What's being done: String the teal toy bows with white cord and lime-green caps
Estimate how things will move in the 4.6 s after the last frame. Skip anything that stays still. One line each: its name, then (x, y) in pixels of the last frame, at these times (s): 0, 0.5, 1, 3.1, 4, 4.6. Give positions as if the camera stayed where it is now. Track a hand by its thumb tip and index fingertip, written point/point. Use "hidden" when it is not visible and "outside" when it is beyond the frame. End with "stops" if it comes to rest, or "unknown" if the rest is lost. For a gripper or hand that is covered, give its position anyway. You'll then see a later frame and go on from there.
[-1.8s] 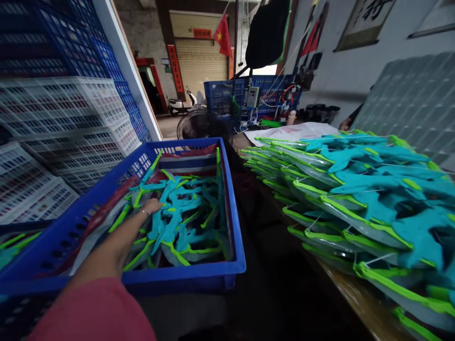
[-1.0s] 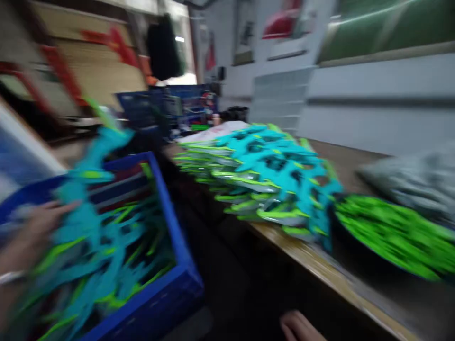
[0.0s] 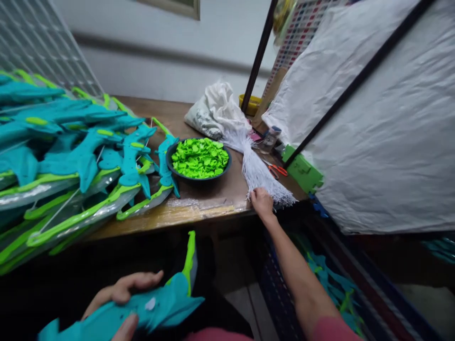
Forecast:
white cord: hidden hidden (178, 248) (287, 261) (197, 243) (196, 242)
right hand: (253, 190)/(254, 191) (255, 189)/(253, 192) (185, 326)/(189, 336) (312, 223)/(313, 214) (202, 242)/(199, 248) (199, 239)/(197, 245)

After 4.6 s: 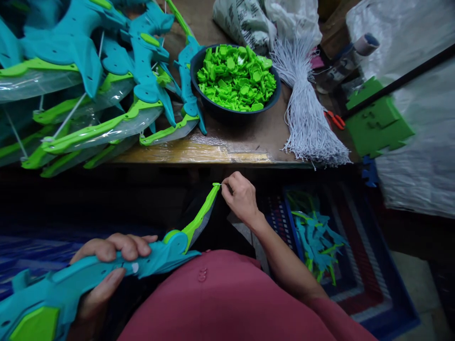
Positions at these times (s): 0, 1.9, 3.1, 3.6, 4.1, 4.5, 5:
teal toy bow with lime tips: (14, 317) (191, 257) hidden hidden hidden (114, 318) (116, 320)
white cord: (221, 185) (269, 209) outside outside (185, 276) (151, 286) (168, 264)
left hand: (127, 262)/(115, 258) (35, 235)/(88, 229) unknown
right hand: (225, 183)/(222, 187) (273, 212)/(272, 213) (65, 325)/outside outside (85, 290)/(61, 297) (74, 266)/(41, 301) (82, 283)/(68, 296)

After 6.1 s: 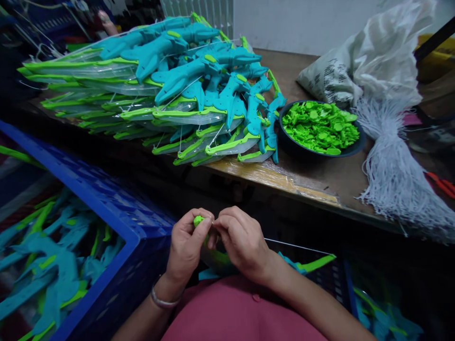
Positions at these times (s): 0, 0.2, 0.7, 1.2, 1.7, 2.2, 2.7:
white cord: (283, 243) (284, 242) (286, 245) (281, 243) (284, 243) (290, 248) (299, 252)
right hand: (221, 227)/(213, 229) (220, 225)/(214, 227) (221, 220)/(218, 227) (217, 225)/(212, 227) (223, 223)/(221, 223) (218, 226)/(216, 229) (234, 227)/(231, 232)

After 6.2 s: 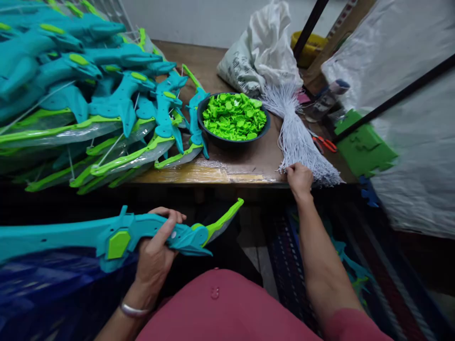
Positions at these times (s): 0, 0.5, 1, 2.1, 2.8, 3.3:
teal toy bow with lime tips: (78, 235) (124, 257) (123, 255) (71, 289) (58, 288) (62, 288)
white cord: (284, 165) (242, 187) (226, 206) hidden (219, 208) (218, 207)
left hand: (176, 215)/(170, 212) (207, 235)/(210, 232) (210, 251)/(210, 251) (158, 259)/(157, 255) (132, 253)/(128, 256) (131, 257)/(127, 258)
right hand: (288, 168)/(288, 170) (220, 224)/(218, 229) (223, 213)/(220, 219) unknown

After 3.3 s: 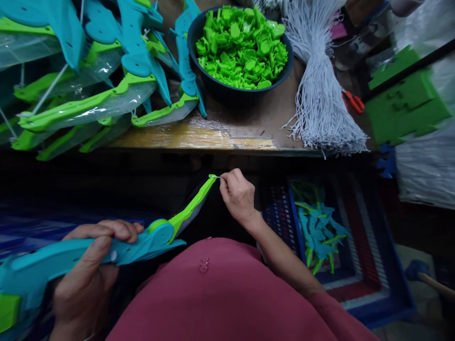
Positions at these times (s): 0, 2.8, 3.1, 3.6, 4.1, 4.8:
teal toy bow with lime tips: (11, 284) (195, 250) (100, 295) (100, 268) (155, 280) (141, 283)
white cord: (218, 177) (280, 202) (79, 300) outside outside (38, 276)
left hand: (113, 236)/(109, 238) (36, 248)/(79, 231) outside/(64, 294) outside/(66, 301) outside/(78, 280) (74, 251)/(95, 234)
right hand: (225, 177)/(220, 181) (284, 206)/(281, 203) (114, 268)/(91, 287) (64, 321)/(40, 337) (56, 325)/(23, 334) (53, 269)/(60, 284)

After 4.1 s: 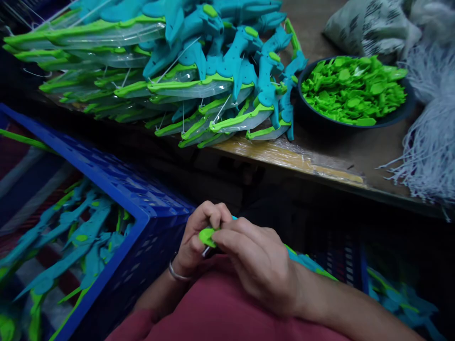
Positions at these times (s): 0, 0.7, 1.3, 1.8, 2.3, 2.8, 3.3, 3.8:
teal toy bow with lime tips: (288, 252) (260, 251) (248, 249) (253, 248) (243, 248) (248, 247) (240, 247) (243, 248)
white cord: (206, 251) (248, 213) (320, 233) (316, 236) stops
left hand: (196, 239)/(215, 229) (220, 209)/(232, 203) (230, 209)/(235, 210) (228, 207)/(233, 216) (232, 209)/(232, 220) (233, 212)/(232, 223) (232, 213)/(231, 222) (230, 208)/(230, 219)
right hand: (223, 248)/(208, 243) (262, 212)/(254, 222) (237, 211)/(236, 214) (234, 212)/(239, 220) (240, 218)/(235, 226) (235, 216)/(236, 222) (239, 218)/(234, 222) (239, 218)/(238, 213)

